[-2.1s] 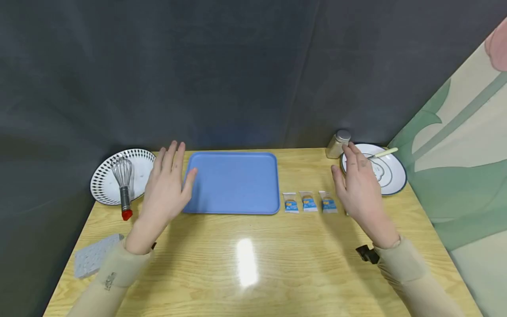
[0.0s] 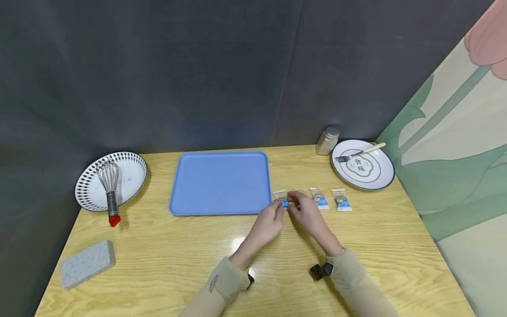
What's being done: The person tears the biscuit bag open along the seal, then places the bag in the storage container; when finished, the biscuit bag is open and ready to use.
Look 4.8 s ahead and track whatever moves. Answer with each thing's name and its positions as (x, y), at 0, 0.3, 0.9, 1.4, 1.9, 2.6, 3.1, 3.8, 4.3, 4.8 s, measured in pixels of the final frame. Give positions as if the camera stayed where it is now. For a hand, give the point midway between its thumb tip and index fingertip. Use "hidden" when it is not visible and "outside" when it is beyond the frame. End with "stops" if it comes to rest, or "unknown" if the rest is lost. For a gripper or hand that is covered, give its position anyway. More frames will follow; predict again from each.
small blue and clear biscuit packet: (281, 200) (282, 198) (275, 197) (272, 204) (269, 206) (265, 205) (264, 205) (264, 202) stops
left hand: (289, 203) (286, 201) (274, 189) (280, 192) (281, 194) (279, 194) (278, 193) (278, 190) stops
right hand: (295, 200) (295, 198) (288, 200) (285, 207) (283, 199) (280, 196) (281, 194) (279, 193) stops

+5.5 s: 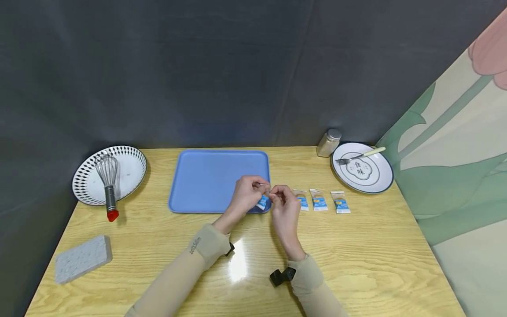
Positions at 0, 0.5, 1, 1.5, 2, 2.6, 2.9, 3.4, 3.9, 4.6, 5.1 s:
small blue and clear biscuit packet: (263, 198) (263, 199) (263, 199) (261, 200) (258, 199) (251, 195) (251, 197) (251, 199) (254, 201) stops
left hand: (275, 186) (274, 186) (275, 187) (274, 187) (270, 188) (262, 184) (262, 185) (254, 187) (253, 195) (252, 201) (252, 200)
right hand: (276, 193) (274, 197) (275, 199) (273, 202) (270, 206) (261, 207) (272, 195) (279, 191) (270, 196) stops

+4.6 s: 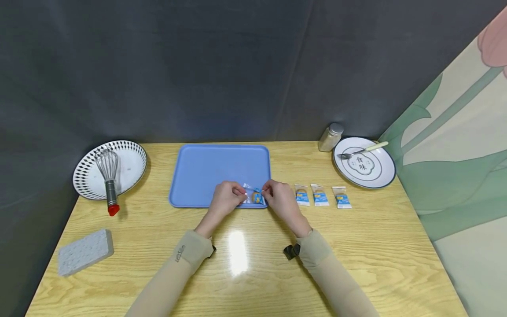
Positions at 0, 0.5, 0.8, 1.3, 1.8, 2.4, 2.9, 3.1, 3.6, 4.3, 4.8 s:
small blue and clear biscuit packet: (302, 195) (302, 195) (302, 195) (302, 195) (302, 195) (302, 195) (302, 195) (303, 197) (303, 197) (291, 197) (285, 202)
left hand: (252, 196) (253, 196) (252, 196) (252, 192) (269, 184) (294, 189) (301, 190) (304, 191) (304, 192) (293, 185) (295, 189)
right hand: (268, 192) (269, 191) (269, 192) (282, 186) (304, 184) (318, 191) (316, 195) (315, 195) (315, 194) (302, 195) (295, 202)

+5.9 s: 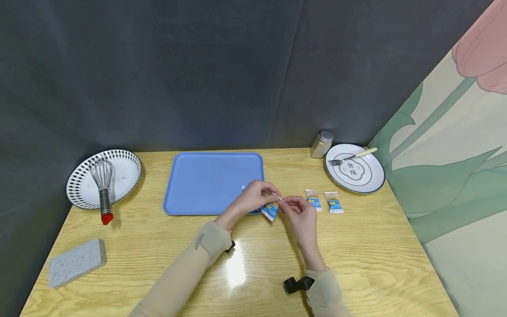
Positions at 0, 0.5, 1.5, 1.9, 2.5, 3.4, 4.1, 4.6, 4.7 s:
small blue and clear biscuit packet: (272, 209) (269, 208) (267, 206) (266, 207) (267, 206) (271, 201) (259, 195) (256, 194) (254, 190)
left hand: (286, 197) (286, 197) (283, 195) (282, 196) (283, 194) (282, 188) (270, 183) (262, 181) (259, 179)
right hand: (287, 201) (286, 200) (284, 197) (282, 198) (283, 197) (284, 199) (280, 197) (281, 183) (277, 185)

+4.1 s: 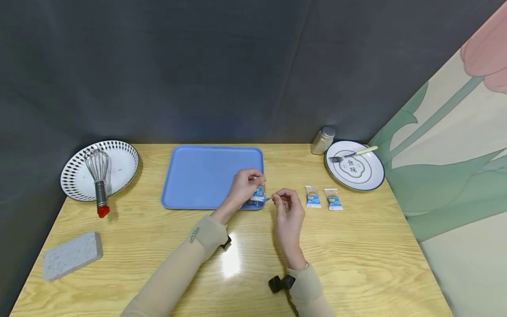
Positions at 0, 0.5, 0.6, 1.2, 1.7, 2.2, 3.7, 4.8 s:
small blue and clear biscuit packet: (259, 191) (256, 190) (254, 186) (251, 173) (247, 178) stops
left hand: (271, 179) (262, 178) (259, 175) (248, 169) (244, 177) (244, 178) (287, 177) (315, 194)
right hand: (281, 194) (282, 179) (278, 181) (266, 170) (262, 173) (262, 173) (321, 183) (329, 198)

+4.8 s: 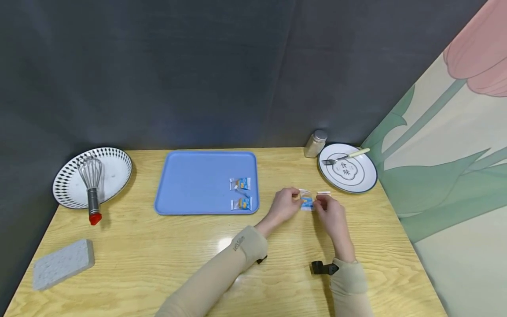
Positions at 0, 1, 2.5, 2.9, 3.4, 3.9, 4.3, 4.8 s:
small blue and clear biscuit packet: (306, 200) (300, 196) (277, 207) stops
left hand: (308, 197) (303, 191) (292, 195) stops
right hand: (321, 200) (311, 196) (293, 200) (292, 198) stops

